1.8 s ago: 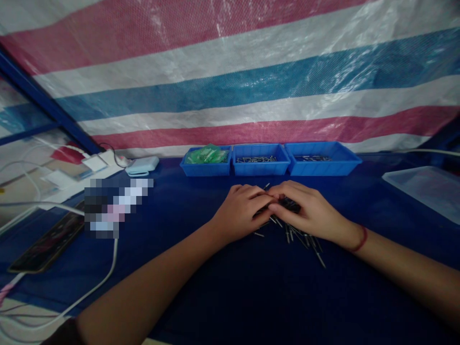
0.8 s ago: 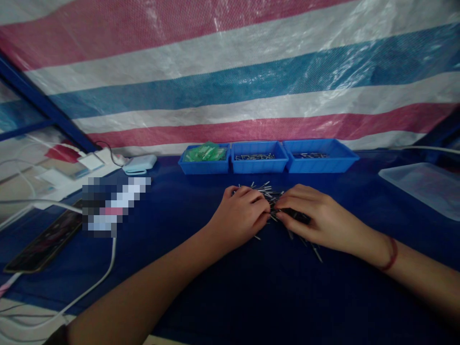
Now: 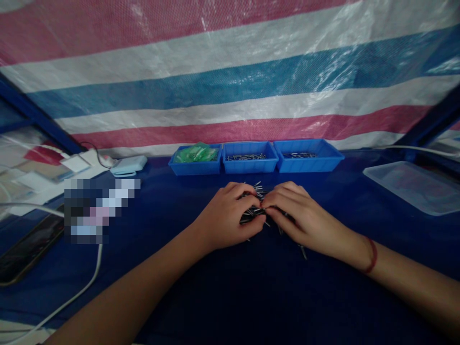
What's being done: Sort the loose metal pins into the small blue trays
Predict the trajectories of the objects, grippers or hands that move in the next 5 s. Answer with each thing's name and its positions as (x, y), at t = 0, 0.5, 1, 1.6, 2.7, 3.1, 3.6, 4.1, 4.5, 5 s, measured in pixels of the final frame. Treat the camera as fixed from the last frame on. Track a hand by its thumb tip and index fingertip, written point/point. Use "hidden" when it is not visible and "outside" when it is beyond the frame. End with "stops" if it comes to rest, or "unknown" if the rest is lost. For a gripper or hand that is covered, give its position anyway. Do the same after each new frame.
thin metal pin: hidden (275, 206) (267, 195) (269, 197) (303, 141) hidden hidden hidden hidden hidden
left hand: (263, 217)/(263, 210) (266, 207)/(268, 211) (261, 197)/(265, 204) (266, 203)/(268, 199) (250, 182)/(250, 177) (248, 220)/(251, 223) (259, 229)/(257, 234) (262, 201)/(263, 203) (276, 217)/(273, 218) (271, 209)/(270, 219)
right hand: (270, 212)/(262, 213) (270, 212)/(269, 205) (273, 201)/(273, 197) (274, 202)/(272, 198) (311, 153)/(307, 158) (307, 162)/(304, 156) (279, 203)/(268, 194) (279, 200)/(275, 200) (275, 204)/(274, 204) (274, 204)/(272, 202)

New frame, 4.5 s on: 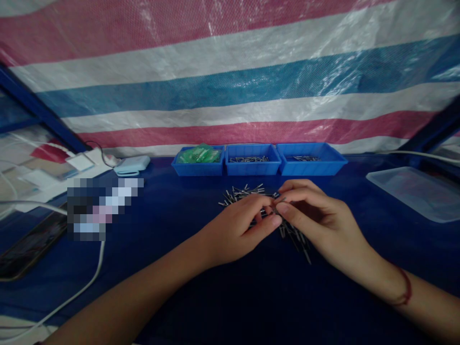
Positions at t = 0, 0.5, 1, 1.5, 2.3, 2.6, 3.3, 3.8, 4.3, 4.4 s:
thin metal pin: (275, 205) (272, 205) (271, 206) (269, 203) (305, 146) hidden hidden hidden hidden hidden
left hand: (279, 220)/(276, 221) (274, 212)/(273, 222) (275, 214)/(273, 216) (270, 208)/(266, 206) (267, 202)/(262, 196) (241, 195)/(248, 193) (236, 202)/(238, 204) (263, 208)/(268, 210) (270, 206)/(272, 207) (270, 207)/(272, 207)
right hand: (278, 206)/(277, 206) (278, 207)/(275, 205) (279, 207)/(276, 207) (282, 205)/(277, 204) (315, 154)/(310, 154) (317, 161)/(312, 157) (284, 193)/(276, 191) (270, 218)/(262, 218) stops

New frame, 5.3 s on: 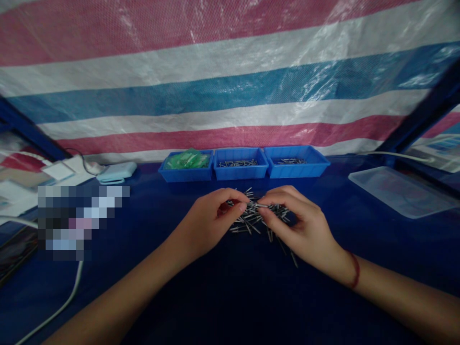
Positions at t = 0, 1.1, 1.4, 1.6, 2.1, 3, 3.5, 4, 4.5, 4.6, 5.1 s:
left hand: (245, 205)/(250, 206) (224, 211)/(225, 210) (229, 221)/(227, 222) (225, 218)/(226, 222) (228, 215)/(225, 219) (248, 208)/(250, 214) (257, 213)/(259, 223) (260, 213)/(261, 221) (256, 211)/(256, 209) (254, 210)/(254, 207) (254, 208)/(249, 208)
right hand: (263, 211)/(259, 207) (291, 169)/(290, 163) (272, 193)/(267, 187) (269, 199)/(262, 195) (267, 202)/(261, 199) (263, 211)/(257, 208) (260, 213)/(258, 212) (263, 210)/(261, 208) (265, 210)/(261, 207) (265, 211)/(261, 207) (261, 210)/(254, 209)

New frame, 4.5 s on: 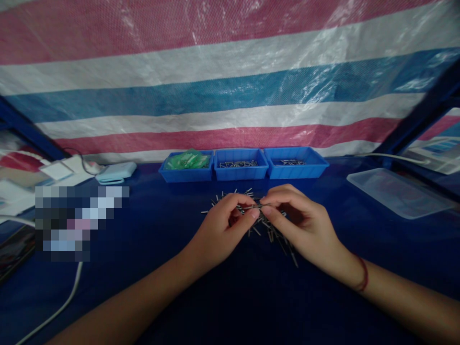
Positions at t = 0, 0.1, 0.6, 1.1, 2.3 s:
left hand: (256, 212)/(256, 210) (255, 210)/(254, 208) (255, 209)/(249, 209) (232, 194)/(233, 186) (225, 196)/(227, 201)
right hand: (266, 211)/(262, 207) (266, 211)/(262, 207) (262, 211)/(255, 209) (296, 164)/(294, 159) (266, 203)/(261, 199)

